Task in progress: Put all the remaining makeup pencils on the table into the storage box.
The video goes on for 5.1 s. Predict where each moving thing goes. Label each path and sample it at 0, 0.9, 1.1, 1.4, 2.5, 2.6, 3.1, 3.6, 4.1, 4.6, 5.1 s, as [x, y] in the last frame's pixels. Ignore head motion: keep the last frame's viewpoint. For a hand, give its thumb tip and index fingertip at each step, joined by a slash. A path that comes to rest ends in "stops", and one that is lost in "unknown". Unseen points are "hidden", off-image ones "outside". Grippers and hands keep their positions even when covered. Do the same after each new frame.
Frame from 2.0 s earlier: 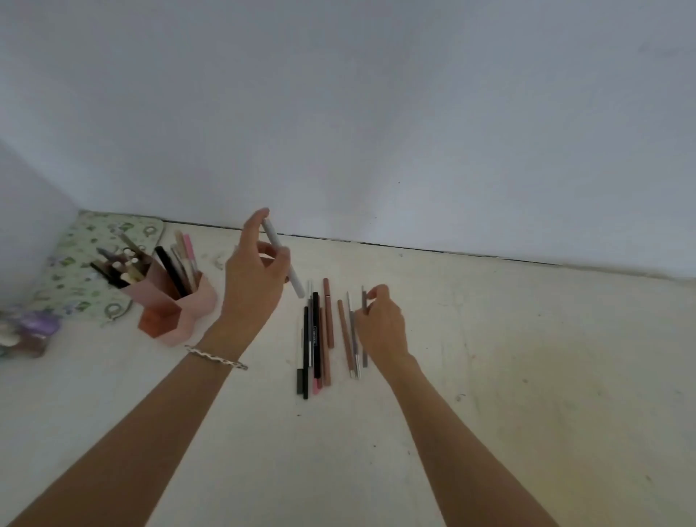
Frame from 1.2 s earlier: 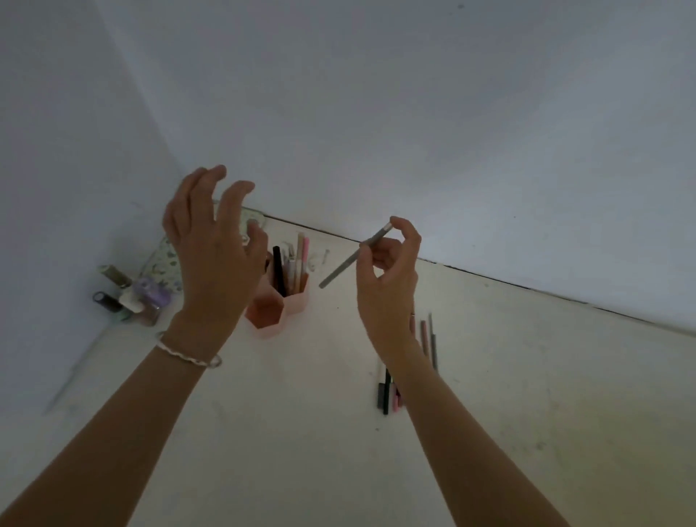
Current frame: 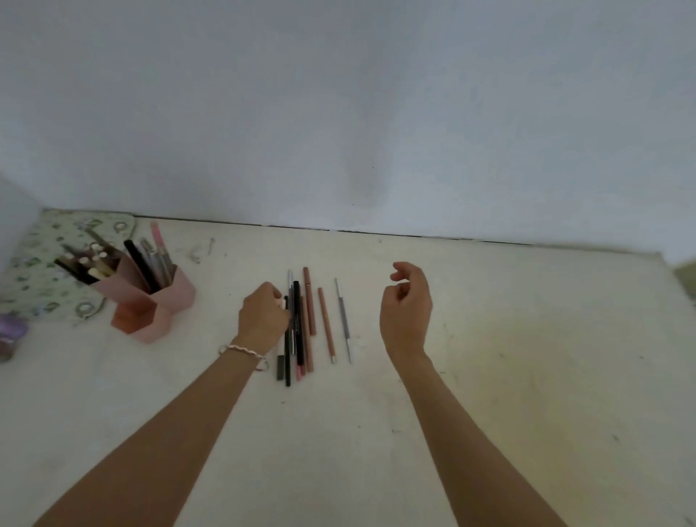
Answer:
white makeup pencil with dark cap: [281, 346] [94, 233] hidden hidden hidden hidden hidden hidden hidden hidden hidden
thin silver-gray makeup pencil: [344, 319] [272, 227] [221, 230] [141, 234] hidden hidden hidden hidden hidden hidden hidden
dark green makeup pencil: [287, 342] [287, 342] [287, 342] [287, 342] [290, 309] [285, 302] [222, 234] [105, 243] hidden hidden hidden
tan makeup pencil with silver tip: [327, 325] [327, 325] [327, 325] [327, 325] [327, 325] [327, 325] [334, 302] [273, 243] [153, 240] hidden hidden
pink and silver makeup pencil: [298, 371] [298, 371] [298, 371] [298, 371] [298, 371] [298, 371] [298, 371] [298, 371] [298, 371] [298, 371] [272, 308]
left hand: [283, 309]/[278, 297] [100, 218]/[93, 196] [132, 249]/[132, 234] [34, 235]/[40, 200] [297, 310]/[285, 306] [293, 305]/[284, 301] [224, 200]/[211, 184] [115, 214]/[112, 206] [10, 239]/[2, 200] [164, 266]/[178, 256] [274, 295]/[262, 258]
right hand: [398, 292]/[393, 266] [283, 233]/[299, 172] [240, 234]/[257, 180] [170, 239]/[182, 194] [375, 286]/[376, 258] [376, 289]/[376, 261] [332, 307]/[338, 278] [273, 258]/[287, 201] [157, 246]/[168, 202] [256, 211]/[251, 185] [360, 270]/[353, 255]

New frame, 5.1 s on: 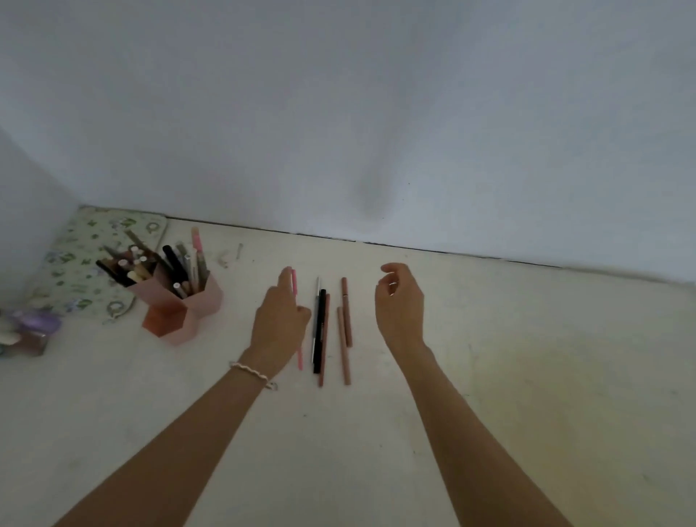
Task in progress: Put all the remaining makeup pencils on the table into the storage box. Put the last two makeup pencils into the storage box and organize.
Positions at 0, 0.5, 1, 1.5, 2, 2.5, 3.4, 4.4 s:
pink and silver makeup pencil: [297, 318] [280, 266] [155, 236] [172, 284] [172, 284] [172, 284] hidden hidden
rose-brown makeup pencil with silver band: [347, 312] [354, 278] [283, 229] [199, 263] hidden hidden hidden hidden
slim silver makeup pencil: [315, 321] [315, 321] [315, 321] [315, 321] [315, 321] [320, 307] [124, 231] hidden
peach makeup pencil: [344, 346] [344, 346] [344, 346] [344, 346] [344, 346] [344, 346] [275, 250] hidden
left hand: [300, 306]/[289, 267] [279, 242]/[267, 192] [150, 212]/[138, 185] [52, 214]/[65, 196] [291, 291]/[296, 280] [326, 314]/[314, 314] [113, 190]/[77, 162] [103, 222]/[119, 200]
right hand: [388, 285]/[382, 269] [357, 281]/[355, 261] [294, 216]/[299, 181] [203, 257]/[197, 236] [356, 250]/[346, 226] [403, 300]/[389, 280] [295, 251]/[303, 198] [233, 266]/[230, 241]

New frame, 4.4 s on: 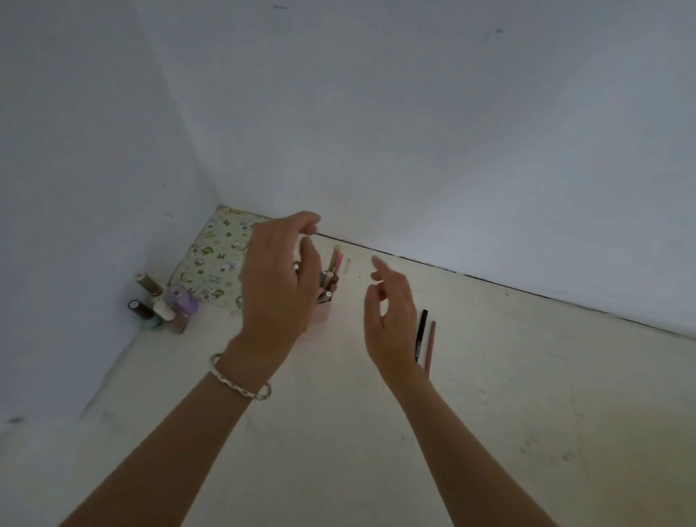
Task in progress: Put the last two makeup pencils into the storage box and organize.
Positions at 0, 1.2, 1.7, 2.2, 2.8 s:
black makeup pencil: [420, 337] [436, 278] [310, 250] [313, 278] hidden
thin reddish-brown makeup pencil: [430, 350] [441, 337] [441, 255] [363, 245] hidden
left hand: [302, 235]/[312, 217] [428, 262]/[423, 217] [309, 232]/[300, 204] [252, 208]/[261, 197] [257, 268]/[238, 207]
right hand: [374, 285]/[371, 261] [438, 343]/[440, 309] [439, 244]/[482, 206] [372, 240]/[399, 203] [356, 298]/[375, 262]

